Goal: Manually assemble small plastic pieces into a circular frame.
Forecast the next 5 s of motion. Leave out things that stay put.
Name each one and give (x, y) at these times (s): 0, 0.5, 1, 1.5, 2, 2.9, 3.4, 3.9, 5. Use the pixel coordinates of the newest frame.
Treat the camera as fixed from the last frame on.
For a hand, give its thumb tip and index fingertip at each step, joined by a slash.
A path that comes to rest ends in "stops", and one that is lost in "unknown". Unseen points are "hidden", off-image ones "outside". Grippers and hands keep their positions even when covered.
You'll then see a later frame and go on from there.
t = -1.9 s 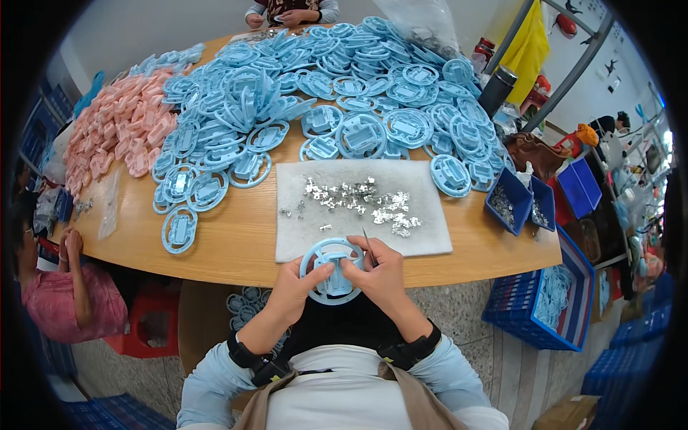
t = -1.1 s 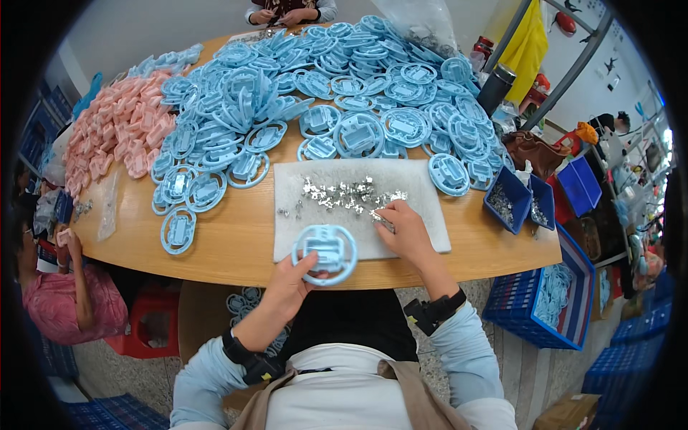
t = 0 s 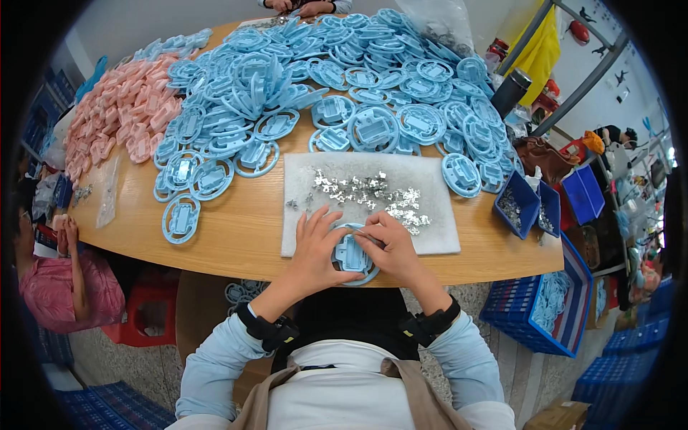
light blue round plastic frame: (350, 255) (350, 255) (347, 255) (353, 246) (352, 247) (352, 246) (359, 251) (347, 281) (340, 252)
thin metal hand tool: (371, 240) (359, 229) hidden hidden hidden hidden hidden (381, 273) (400, 183)
left hand: (357, 276)/(348, 233) (356, 277)/(349, 231) (358, 275)/(349, 234) (356, 264)/(345, 228) (342, 245)/(338, 213) (349, 264)/(347, 226) (356, 263)/(350, 232) (339, 279)/(343, 275) (333, 237)/(325, 221)
right hand: (360, 241)/(357, 233) (362, 242)/(358, 239) (364, 250)/(362, 241) (366, 251)/(370, 222) (372, 258)/(362, 237) (360, 264)/(357, 238) (384, 241)/(379, 225) (370, 273)/(366, 253) (384, 196)/(383, 190)

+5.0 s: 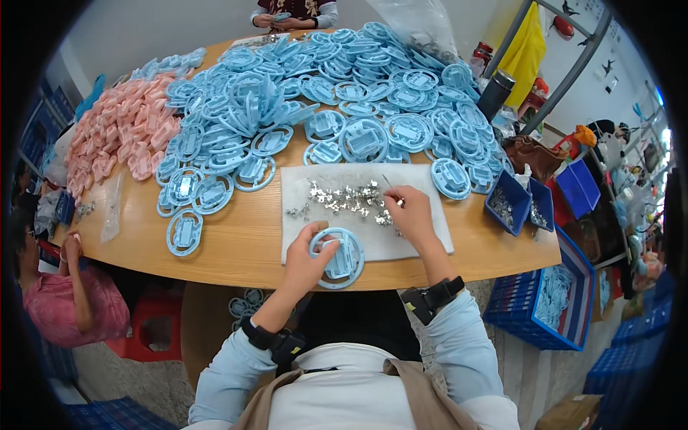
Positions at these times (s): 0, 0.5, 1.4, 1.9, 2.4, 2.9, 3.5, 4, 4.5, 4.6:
light blue round plastic frame: (338, 258) (339, 253) (344, 257) (336, 252) (338, 253) (340, 250) (283, 301) hidden hidden hidden
light blue round plastic frame: (185, 232) (185, 232) (185, 232) (185, 232) (185, 232) (185, 232) (185, 232) (185, 232) (200, 241) (213, 248)
thin metal hand tool: (392, 190) (378, 216) (372, 227) (353, 238) (345, 239) (352, 226) (323, 263) (297, 293) (303, 212) (302, 210)
left hand: (330, 244)/(323, 230) (348, 272)/(340, 233) (348, 242)/(346, 236) (342, 267)/(330, 229) (344, 269)/(333, 233) (346, 266)/(332, 230) (276, 290)/(284, 288) (183, 276)/(169, 254) (184, 239)/(188, 243) (197, 243)/(203, 248)
right hand: (378, 203)/(376, 197) (375, 219)/(368, 212) (354, 236)/(354, 233) (344, 243)/(344, 236) (345, 244)/(344, 238) (346, 242)/(349, 224) (288, 294)/(283, 269) (304, 291)/(297, 278) (306, 222)/(316, 220) (307, 220)/(315, 217)

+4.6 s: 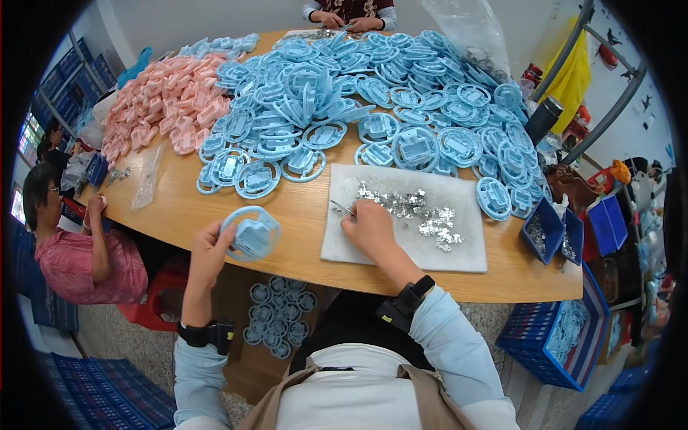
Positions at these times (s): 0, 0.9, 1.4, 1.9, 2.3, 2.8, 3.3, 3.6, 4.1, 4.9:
light blue round plastic frame: (251, 233) (358, 247) (370, 256) (369, 256) (370, 256) (369, 256) (372, 251) (371, 250) (371, 268) (370, 280)
thin metal hand tool: (344, 209) (407, 248) (384, 237) (385, 243) (386, 247) (382, 243) (387, 241) (390, 241) (396, 239) (397, 259)
left hand: (234, 226)/(239, 232) (359, 255)/(353, 212) (373, 273)/(374, 225) (372, 274)/(370, 233) (369, 274)/(369, 236) (371, 273)/(369, 235) (379, 267)/(371, 232) (376, 266)/(369, 232) (376, 267)/(368, 240) (370, 269)/(372, 272)
right hand: (347, 219)/(356, 217) (404, 249)/(403, 243) (382, 244)/(380, 236) (385, 252)/(379, 242) (380, 245)/(379, 238) (377, 243)/(378, 237) (387, 270)/(380, 245) (383, 262)/(382, 241) (381, 261)/(384, 238) (380, 275)/(383, 249)

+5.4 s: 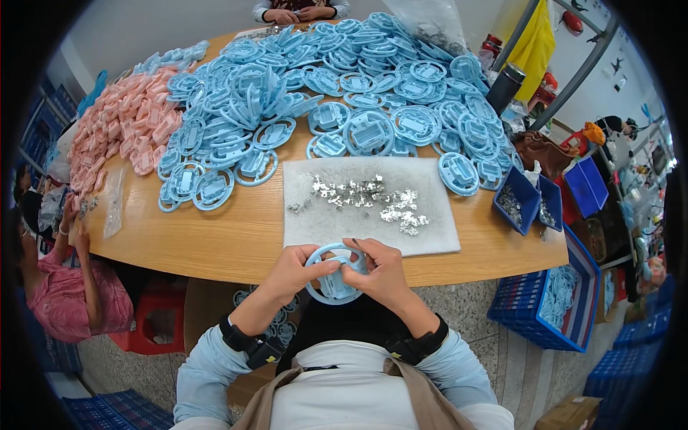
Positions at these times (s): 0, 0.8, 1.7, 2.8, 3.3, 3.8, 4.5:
light blue round plastic frame: (335, 274) (393, 256) (381, 253) (368, 252) (372, 246) (366, 244) (352, 255)
thin metal hand tool: (361, 252) (372, 292) (363, 297) hidden hidden hidden (363, 228)
left hand: (336, 264)/(337, 263) (338, 254)/(343, 244) (354, 254)/(352, 242) (351, 254)/(344, 238) (364, 271)/(352, 234) (360, 276)/(350, 236) (348, 284)/(340, 250)
right hand: (346, 269)/(346, 241) (393, 240)/(358, 238) (376, 243)/(360, 244) (376, 236)/(350, 239) (374, 235)/(354, 225) (367, 238)/(349, 228) (349, 242)/(335, 242)

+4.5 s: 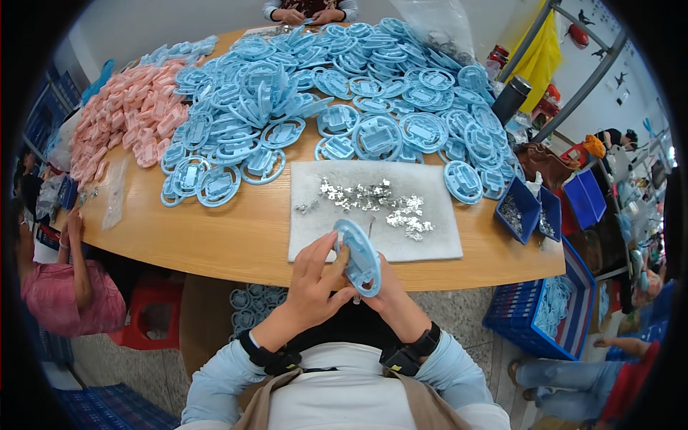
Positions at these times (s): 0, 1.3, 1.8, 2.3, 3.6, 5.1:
light blue round plastic frame: (358, 258) (336, 269) (337, 255) (348, 258) (343, 249) (351, 252)
thin metal hand tool: (370, 231) hidden hidden (369, 231) hidden (355, 234)
left hand: (353, 287)/(347, 252) (318, 290)/(343, 253) (338, 271)/(329, 237) (340, 281)/(344, 232) (337, 271)/(339, 226) (353, 271)/(342, 234)
right hand: (356, 244)/(342, 245) (376, 231)/(377, 229) (370, 239)/(379, 237) (366, 244)/(369, 241) (364, 234)/(365, 225) (357, 238)/(357, 230)

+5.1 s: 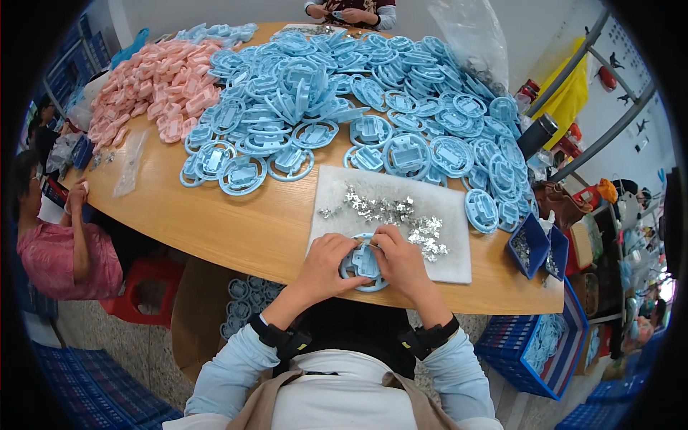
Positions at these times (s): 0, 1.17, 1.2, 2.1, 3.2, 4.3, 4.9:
light blue round plastic frame: (365, 262) (368, 259) (368, 260) (364, 284) (362, 265) (363, 258) (294, 296)
thin metal hand tool: (372, 245) hidden hidden (394, 277) (380, 256) (379, 237) (347, 260)
left hand: (365, 281)/(359, 244) (367, 275)/(367, 242) (367, 275)/(367, 242) (360, 280)/(357, 276) (365, 260)/(366, 236) (366, 278)/(361, 238) (291, 287)/(296, 283)
right hand: (373, 249)/(375, 242) (377, 276)/(373, 252) (375, 277)/(373, 252) (383, 284)/(384, 263) (376, 253)/(376, 244) (371, 250)/(378, 231) (300, 293)/(302, 267)

